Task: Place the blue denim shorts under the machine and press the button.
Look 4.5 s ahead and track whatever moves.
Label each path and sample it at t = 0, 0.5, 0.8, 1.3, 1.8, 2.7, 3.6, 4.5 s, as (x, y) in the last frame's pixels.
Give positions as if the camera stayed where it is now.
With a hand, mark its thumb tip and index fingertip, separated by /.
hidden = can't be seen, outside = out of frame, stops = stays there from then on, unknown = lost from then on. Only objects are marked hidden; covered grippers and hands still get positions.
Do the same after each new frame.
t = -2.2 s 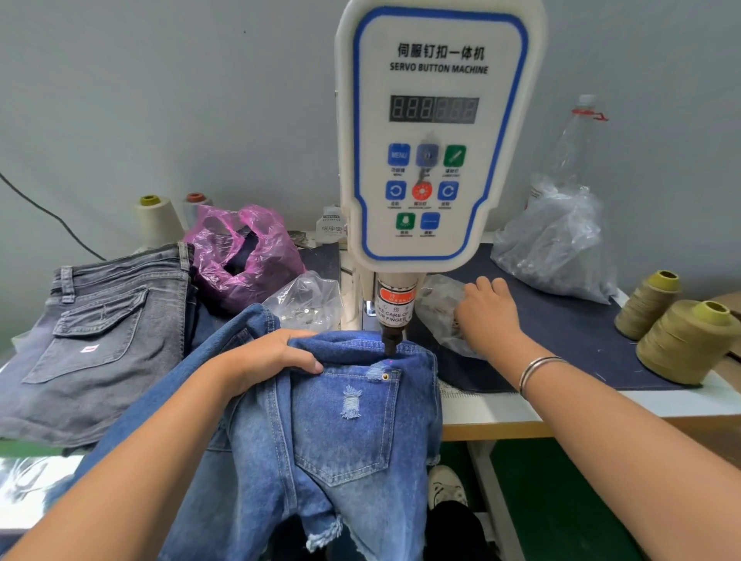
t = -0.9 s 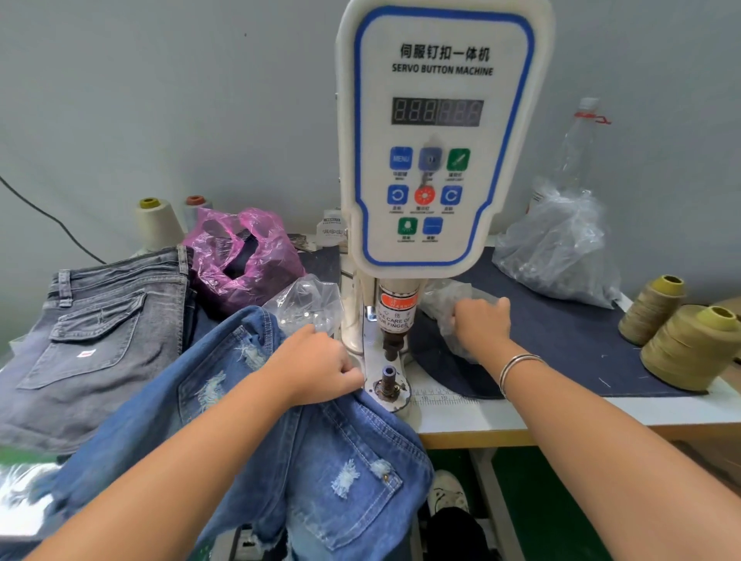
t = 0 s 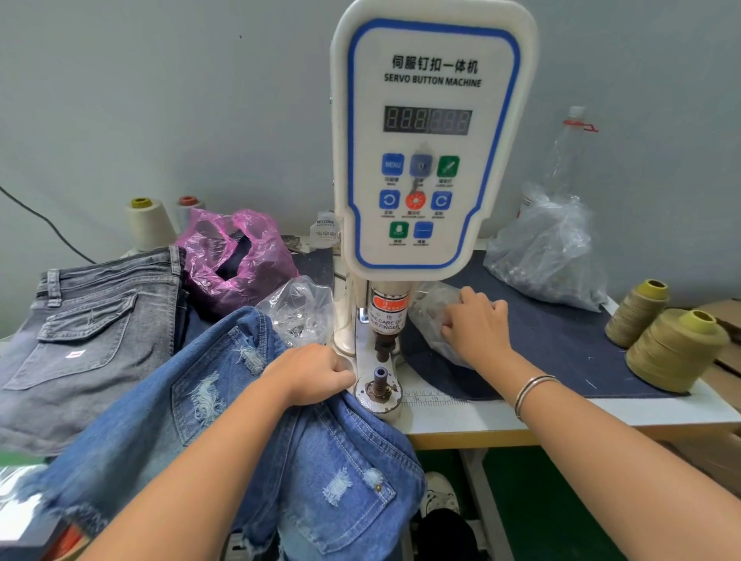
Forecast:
small metal rivet cap: hidden hidden (458, 306) (383, 364) hidden hidden hidden hidden
left hand: (344, 377)/(323, 379) (344, 377)/(323, 380) (345, 376)/(322, 381) (345, 376)/(320, 376) (344, 377)/(321, 379) (343, 374)/(321, 375) (332, 376)/(324, 363) (330, 382)/(325, 360)
right hand: (446, 319)/(451, 322) (455, 313)/(454, 329) (456, 304)/(455, 312) (378, 364)/(373, 369) (380, 364)/(371, 368) (381, 391)/(366, 364) (305, 322)/(300, 315) (301, 318)/(293, 313)

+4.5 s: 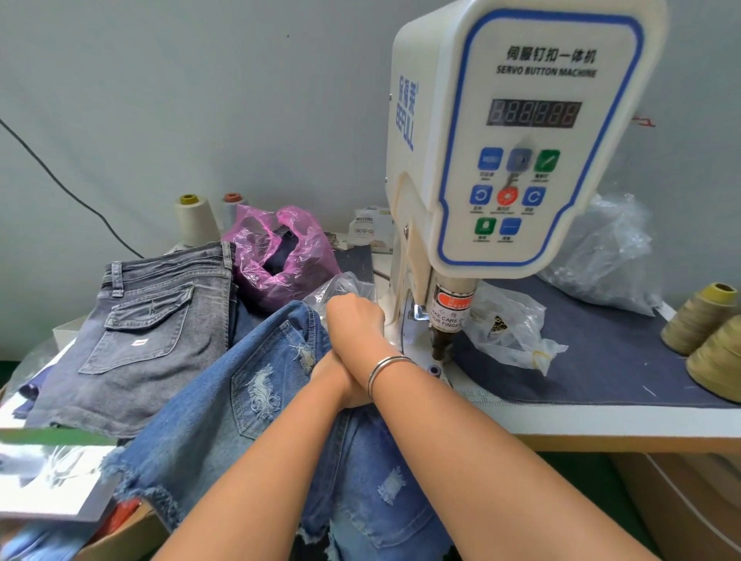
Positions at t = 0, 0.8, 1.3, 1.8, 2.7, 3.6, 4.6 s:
blue denim shorts: (307, 440) (320, 437) (321, 439) (325, 436) (326, 443) (321, 443) (328, 455)
small silver rivet tack: hidden (444, 363) (442, 354) (430, 352) (427, 358) (434, 364) hidden
left hand: (376, 378)/(369, 357) (389, 371)/(364, 378) (401, 359)/(405, 363) (418, 351)/(424, 354) (426, 358)/(429, 361) (436, 365)/(433, 361) (382, 407)/(375, 403)
right hand: (347, 314)/(338, 309) (445, 373)/(444, 363) (442, 357)/(439, 353) (420, 361)/(415, 357) (377, 488)/(359, 440) (378, 488)/(359, 439) (429, 467)/(446, 415)

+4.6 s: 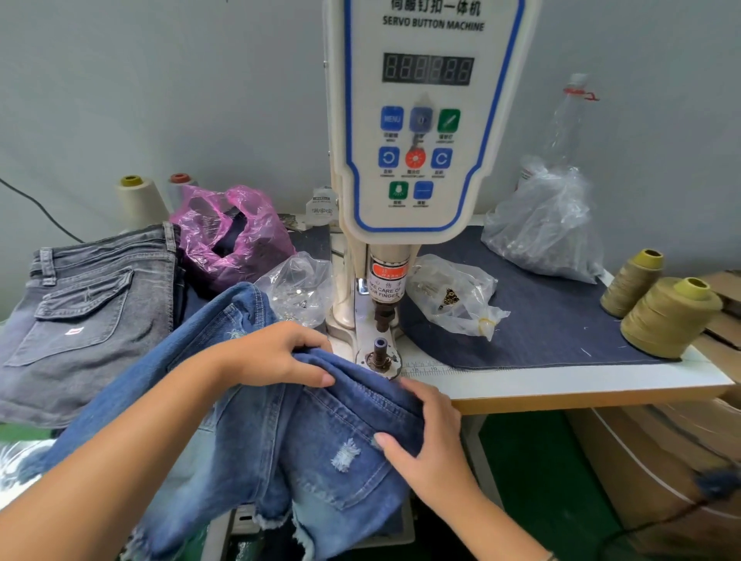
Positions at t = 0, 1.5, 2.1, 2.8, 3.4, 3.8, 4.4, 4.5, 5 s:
blue denim shorts: (276, 430) (326, 433) (346, 428) stops
left hand: (330, 381)/(322, 378) (360, 340)/(370, 334) (358, 345)/(380, 335) (364, 346)/(380, 331) (362, 346)/(365, 332) (360, 346)/(362, 326) (361, 346)/(363, 327) (362, 345)/(362, 327) (372, 336)/(375, 330)
right hand: (376, 435)/(393, 385) (436, 372)/(417, 333) (451, 337)/(434, 310) (454, 336)/(442, 317) stops

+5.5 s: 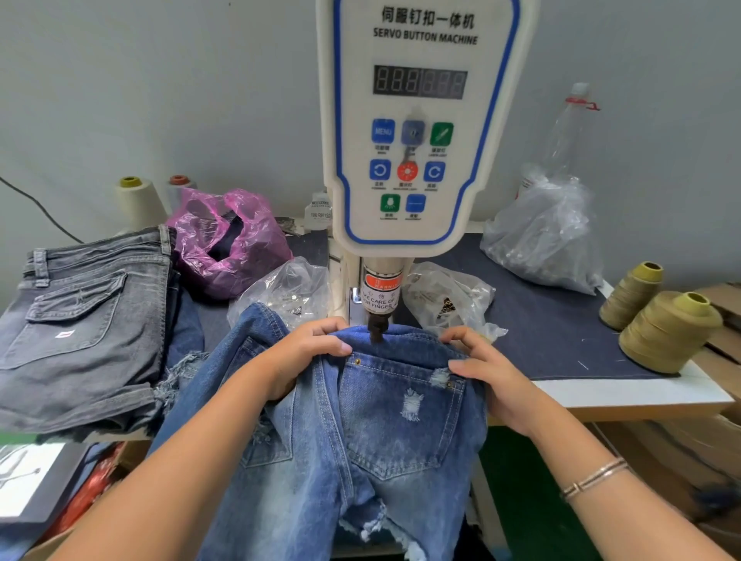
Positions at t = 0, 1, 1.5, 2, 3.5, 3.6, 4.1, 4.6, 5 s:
blue denim shorts: (330, 442) (322, 433) (315, 433) (266, 434) (266, 432) (267, 432) stops
left hand: (351, 354)/(350, 348) (351, 345)/(349, 353) (343, 339)/(338, 353) (322, 361)/(302, 370) (319, 356)/(306, 370) (320, 355)/(307, 370) (312, 339)/(321, 353) (317, 354)/(328, 363) (317, 358)/(326, 363)
right hand: (445, 365)/(436, 346) (442, 305)/(442, 304) (438, 309)/(441, 311) (376, 348)/(375, 354) (380, 345)/(370, 349) (382, 352)/(366, 349) (298, 292)/(287, 285) (305, 302)/(301, 295) (305, 303)/(297, 298)

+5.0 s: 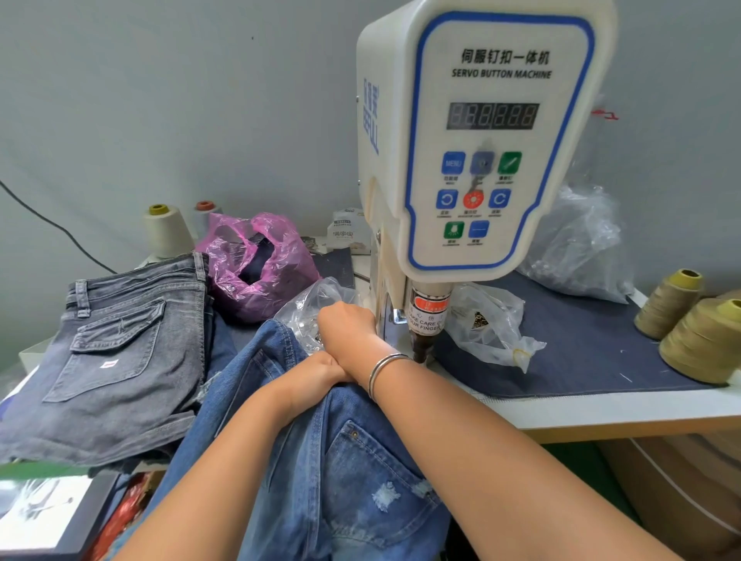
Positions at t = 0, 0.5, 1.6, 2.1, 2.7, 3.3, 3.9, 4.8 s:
small silver rivet tack: hidden hidden hidden (325, 323) (332, 342) (332, 348) (364, 355) (416, 366)
left hand: (355, 379)/(368, 385) (357, 379)/(355, 390) (338, 352)/(343, 366) (326, 331)/(344, 348) (332, 342)/(337, 354) (331, 347)/(333, 358) (336, 351)/(339, 363) (335, 350)/(342, 368)
right hand: (338, 323)/(328, 318) (340, 325)/(332, 322) (332, 310)/(332, 319) (334, 329)/(324, 325) (336, 346)/(334, 342) (335, 347)/(334, 343) (340, 353)/(340, 353) (417, 366)/(422, 369)

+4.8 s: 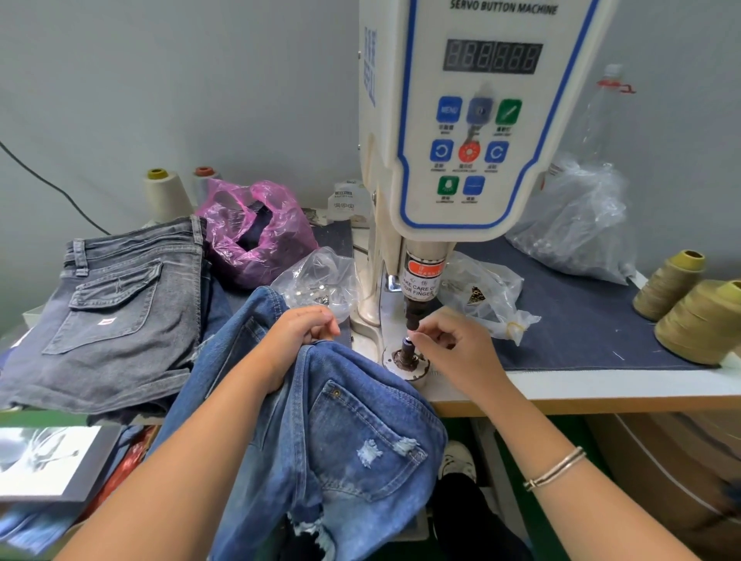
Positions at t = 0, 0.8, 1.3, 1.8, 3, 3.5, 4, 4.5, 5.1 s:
blue denim shorts: (303, 422) (301, 422) (308, 420) (346, 421) (368, 437) (403, 430) (393, 423) (402, 422) (406, 423)
left hand: (329, 317)/(335, 334) (330, 316)/(336, 334) (360, 316)/(361, 339) (403, 321)/(394, 338) (366, 380)/(356, 364) (379, 360)/(380, 358) (375, 357)/(355, 343) (378, 325)/(386, 321) (375, 339)/(385, 334)
right hand: (410, 335)/(414, 336) (415, 340)/(414, 337) (387, 403)/(390, 356) (421, 389)/(413, 380) (446, 380)/(403, 353) (438, 338)/(417, 337) (423, 294)/(410, 307) (427, 355)/(418, 313) (428, 320)/(421, 302)

